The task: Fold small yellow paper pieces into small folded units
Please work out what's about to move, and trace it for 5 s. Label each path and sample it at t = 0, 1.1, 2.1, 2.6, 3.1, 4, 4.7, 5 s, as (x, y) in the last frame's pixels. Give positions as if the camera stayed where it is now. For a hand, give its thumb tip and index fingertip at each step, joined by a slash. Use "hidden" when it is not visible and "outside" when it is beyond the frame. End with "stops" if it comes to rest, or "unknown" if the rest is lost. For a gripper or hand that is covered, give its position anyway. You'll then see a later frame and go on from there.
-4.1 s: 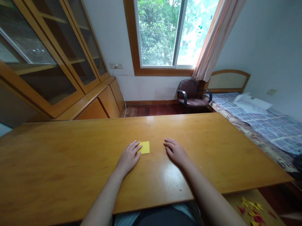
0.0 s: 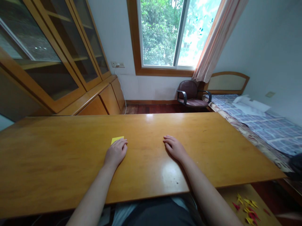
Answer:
left hand: (125, 145)/(128, 143) (126, 145)/(128, 141) (142, 155)/(144, 142) (151, 160)/(153, 142) (151, 158)/(153, 142) unknown
right hand: (166, 144)/(162, 142) (166, 144)/(162, 142) (163, 154)/(159, 140) (154, 160)/(152, 141) (154, 159)/(152, 142) unknown

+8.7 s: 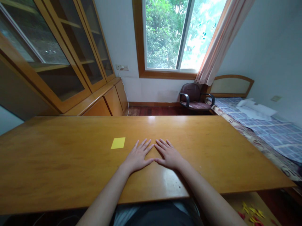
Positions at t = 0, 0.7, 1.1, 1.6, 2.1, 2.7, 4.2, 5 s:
small yellow paper square: (118, 143) (118, 143) (118, 143) (118, 143) (118, 143) (118, 143) (130, 143) (132, 142)

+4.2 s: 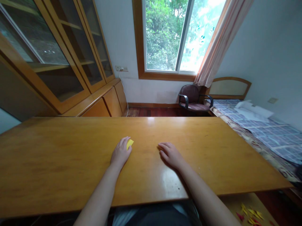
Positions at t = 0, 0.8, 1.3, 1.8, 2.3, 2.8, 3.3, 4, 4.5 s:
small yellow paper square: (129, 144) (131, 143) (142, 146) (151, 142) (151, 141) (153, 140) (153, 139) (154, 142) (155, 140)
left hand: (129, 145)/(130, 138) (133, 144)/(134, 138) (142, 145)/(139, 140) (152, 143)/(149, 133) (152, 143)/(147, 128) (152, 143)/(150, 132) (151, 142)/(151, 137) stops
right hand: (162, 152)/(158, 146) (161, 152)/(157, 146) (162, 150)/(159, 144) (157, 137)/(156, 137) (155, 140)/(156, 141) (158, 140)/(159, 141) (159, 140)/(159, 140) stops

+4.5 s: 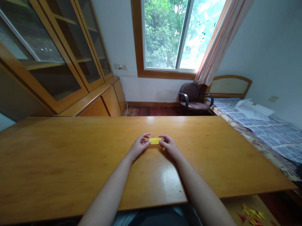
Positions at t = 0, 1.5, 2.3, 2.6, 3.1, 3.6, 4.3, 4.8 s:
left hand: (151, 143)/(151, 135) (153, 144)/(153, 141) (153, 144)/(153, 141) stops
right hand: (160, 142)/(159, 138) (158, 143)/(159, 145) stops

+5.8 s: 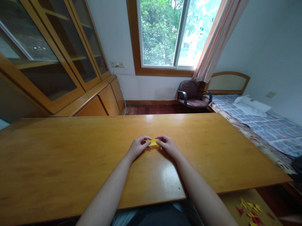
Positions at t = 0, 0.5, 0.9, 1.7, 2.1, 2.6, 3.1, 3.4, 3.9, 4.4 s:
left hand: (152, 143)/(151, 140) (151, 143)/(151, 140) (151, 143)/(152, 140) (152, 143)/(153, 141) (151, 143)/(152, 136) (151, 143)/(152, 133) (150, 142)/(150, 131) (149, 141)/(148, 130) (150, 141)/(152, 139) (151, 144)/(154, 140)

